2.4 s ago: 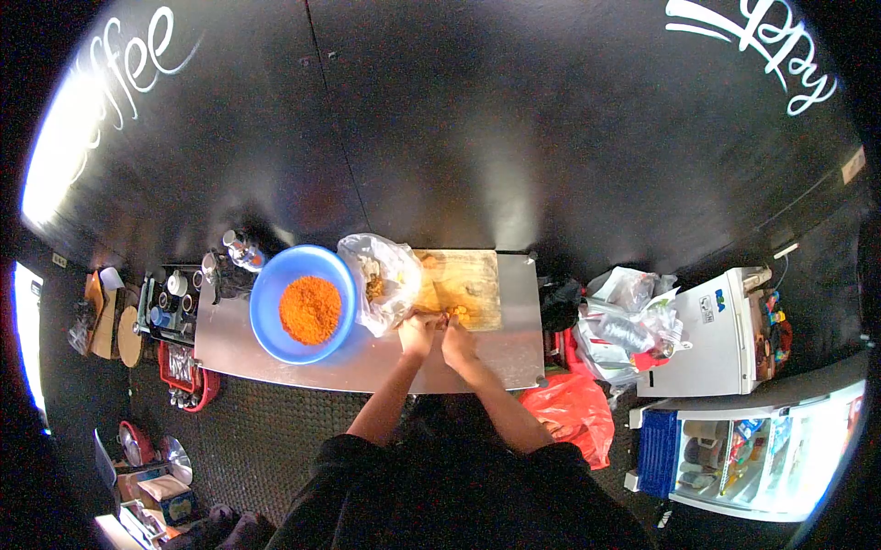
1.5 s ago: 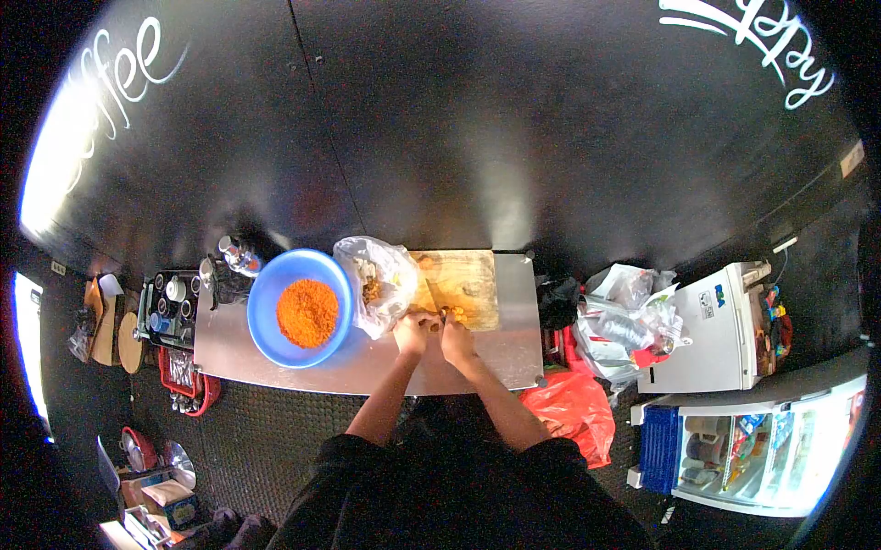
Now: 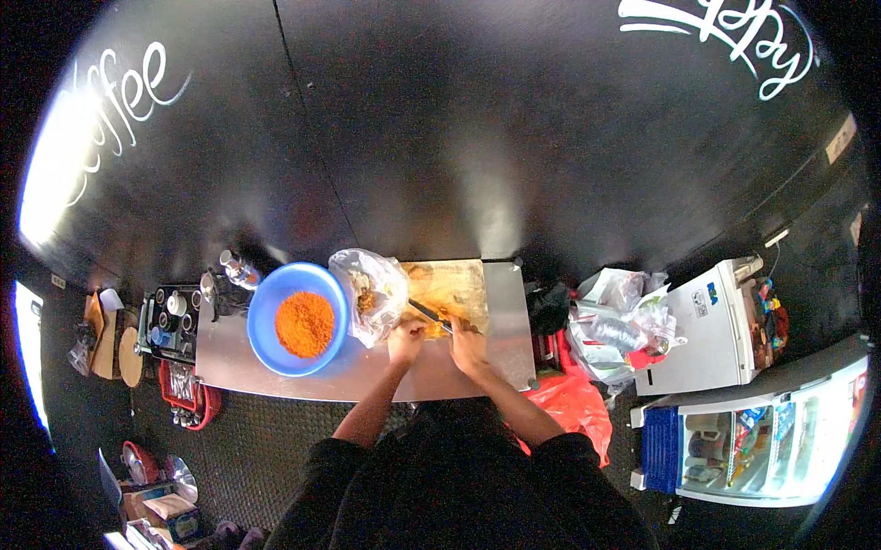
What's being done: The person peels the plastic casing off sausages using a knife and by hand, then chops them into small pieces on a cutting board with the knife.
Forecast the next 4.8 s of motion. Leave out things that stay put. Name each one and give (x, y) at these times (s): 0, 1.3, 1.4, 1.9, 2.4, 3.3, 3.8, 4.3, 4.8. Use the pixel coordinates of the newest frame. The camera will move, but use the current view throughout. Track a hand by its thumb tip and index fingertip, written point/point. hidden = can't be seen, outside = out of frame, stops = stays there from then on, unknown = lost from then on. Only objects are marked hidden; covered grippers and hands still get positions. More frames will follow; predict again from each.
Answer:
kitchen knife with black handle: (432, 316) (445, 338) (455, 332) (470, 328) (476, 328) (482, 341) (454, 323) stops
bunch of orange sausage strips: (428, 330) (447, 320) (447, 320) (446, 321) (447, 320) (452, 323) (439, 324) stops
left hand: (421, 332)/(425, 326) (435, 307)/(435, 305) (428, 309)/(428, 304) (433, 315)/(432, 310) (439, 320)/(441, 312) (450, 322)/(447, 316) (436, 307)/(431, 304) (440, 314)/(435, 312) (440, 312)/(435, 313)
right hand: (452, 337)/(455, 319) (464, 345)/(462, 330) (470, 347)/(473, 334) (484, 345)/(492, 340) (484, 344)/(493, 340) (489, 355)/(497, 351) (454, 346)/(463, 339) (464, 343)/(473, 330) (461, 342)/(470, 333)

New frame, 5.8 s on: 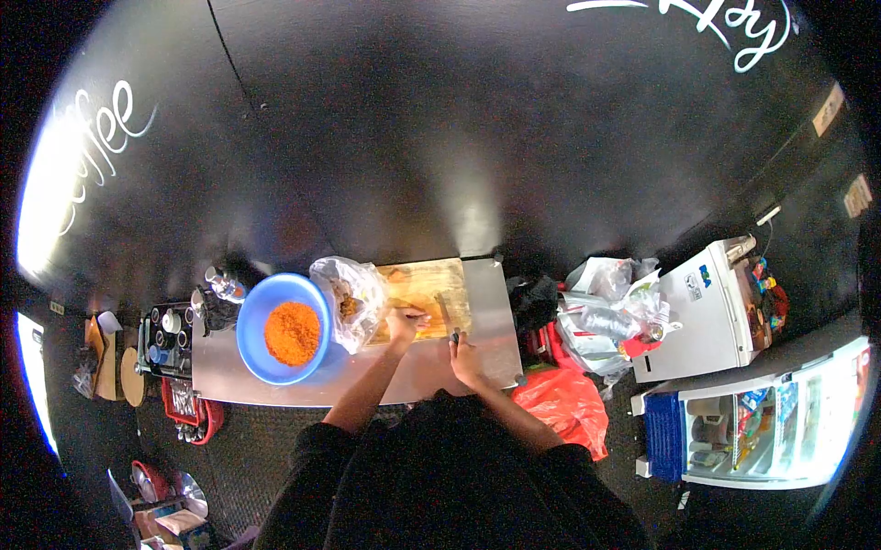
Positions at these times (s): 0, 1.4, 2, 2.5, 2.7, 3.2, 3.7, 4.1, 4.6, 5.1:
kitchen knife with black handle: (449, 320) (445, 319) (440, 315) (439, 309) (437, 312) (436, 307) (437, 305) (435, 313) stops
right hand: (450, 342)/(460, 331) (447, 343)/(455, 334) (443, 336)/(452, 326) (439, 331)/(446, 318) (440, 334)/(450, 325) (439, 331)/(449, 321) (437, 333)/(447, 321) (436, 334)/(447, 327) (442, 326)/(449, 321) (440, 336)/(449, 329)

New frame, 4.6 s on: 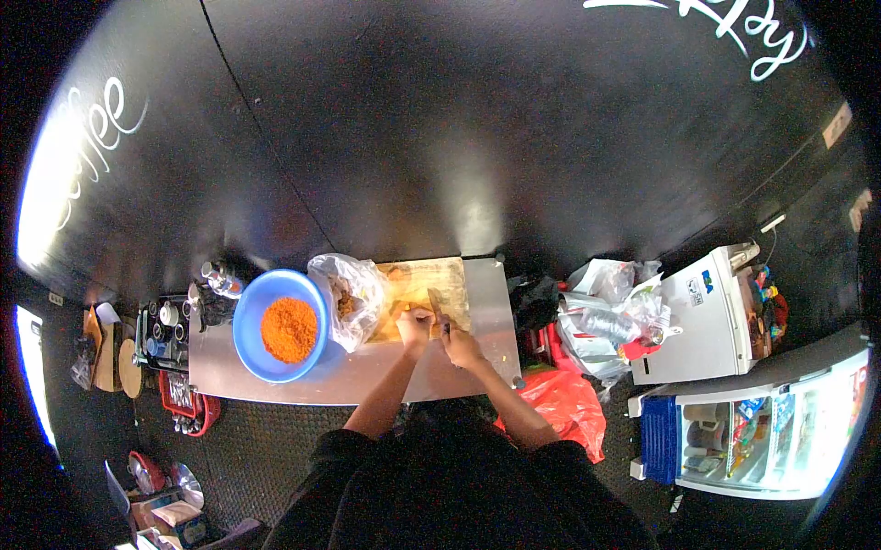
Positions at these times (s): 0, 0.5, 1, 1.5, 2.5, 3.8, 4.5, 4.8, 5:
kitchen knife with black handle: (438, 311) (437, 313) (436, 310) (436, 315) (463, 331) (496, 339) (445, 296) (469, 320) (464, 332)
left hand: (429, 316)/(430, 314) (427, 317)/(431, 314) (430, 316)/(430, 313) (421, 310)/(419, 307) (428, 316)/(438, 306) (427, 334)/(436, 323) (426, 334)/(434, 327) (431, 322)/(434, 309) (435, 325)/(436, 309)
right hand: (441, 327)/(449, 321) (438, 336)/(448, 329) (439, 330)/(450, 323) (450, 336)/(458, 322) (474, 348)/(485, 340) (500, 363)/(513, 360) (449, 319)/(460, 317) (469, 337)/(478, 335) (462, 349)/(475, 342)

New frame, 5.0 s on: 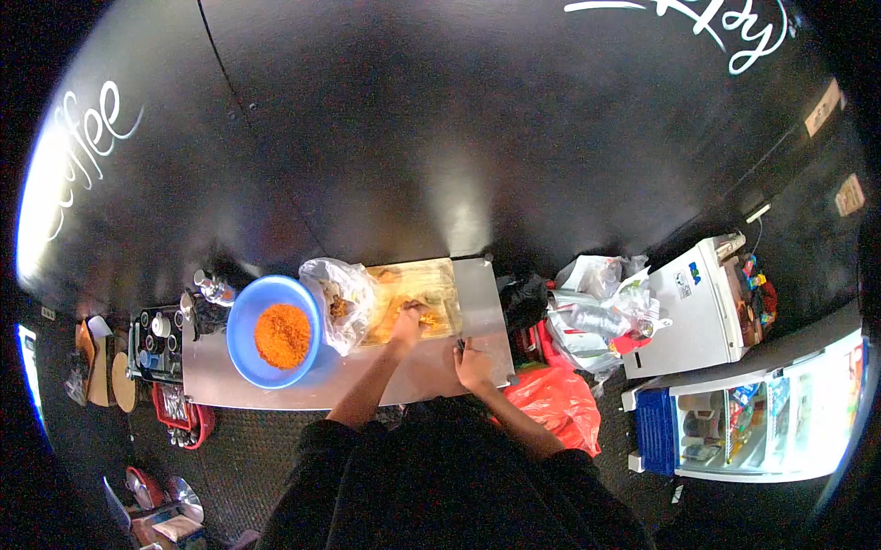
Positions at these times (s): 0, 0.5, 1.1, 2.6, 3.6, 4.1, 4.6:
kitchen knife with black handle: (456, 331) (440, 320) (437, 317) (429, 320) (427, 306) (425, 313) (450, 308)
right hand: (455, 348)/(467, 340) (442, 339)/(453, 333) (437, 341)/(449, 330) (433, 343)/(444, 330) (426, 333)/(437, 321) (426, 337)/(439, 327) (448, 332)/(460, 325)

